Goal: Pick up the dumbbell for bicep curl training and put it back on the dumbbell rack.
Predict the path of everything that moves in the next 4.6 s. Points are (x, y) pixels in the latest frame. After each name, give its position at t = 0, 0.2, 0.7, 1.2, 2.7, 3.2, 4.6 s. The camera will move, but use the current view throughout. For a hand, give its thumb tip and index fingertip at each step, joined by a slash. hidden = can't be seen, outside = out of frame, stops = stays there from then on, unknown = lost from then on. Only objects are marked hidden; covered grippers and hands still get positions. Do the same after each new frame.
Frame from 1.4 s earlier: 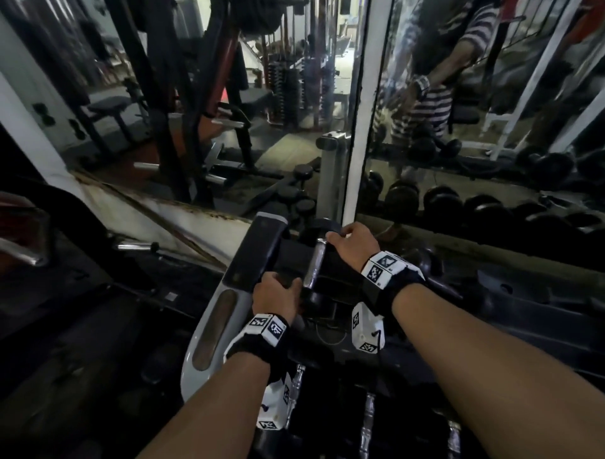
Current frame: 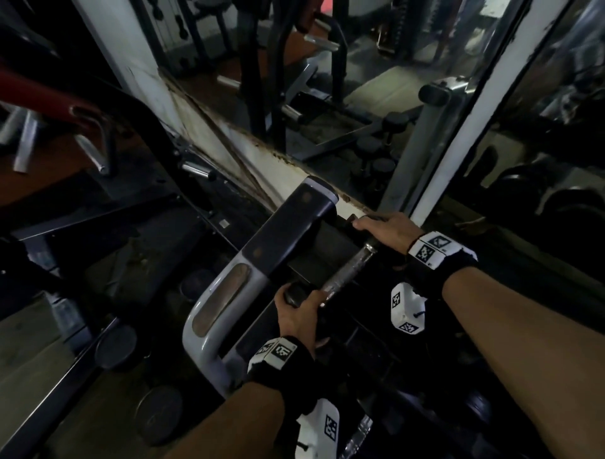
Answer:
black dumbbell with chrome handle: (346, 273) (343, 253) (354, 262) outside outside outside outside
left hand: (324, 290)/(298, 283) (317, 255)/(289, 245) (292, 225)/(283, 191) outside/(474, 414) outside outside outside/(580, 437)
right hand: (352, 221)/(363, 224) (371, 201)/(375, 208) (442, 243)/(459, 247) outside outside outside outside

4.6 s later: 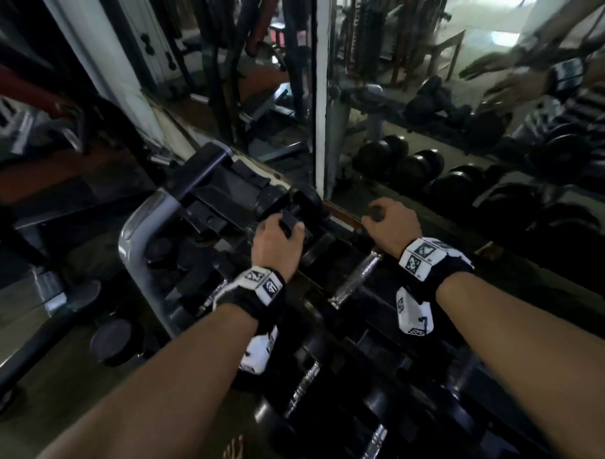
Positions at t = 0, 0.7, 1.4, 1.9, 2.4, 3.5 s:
small dumbbell with black handle: (294, 225) (296, 226) (302, 227) (260, 175) (216, 168) (224, 179)
left hand: (301, 222)/(280, 215) (282, 202)/(278, 181) (292, 199)/(291, 184) (239, 156)/(232, 153) (194, 173)/(181, 181) (208, 180)/(196, 188)
right hand: (365, 219)/(369, 210) (305, 232)/(329, 240) (317, 229)/(335, 243) (278, 161)/(299, 164) (219, 148)/(234, 140) (229, 163)/(241, 157)

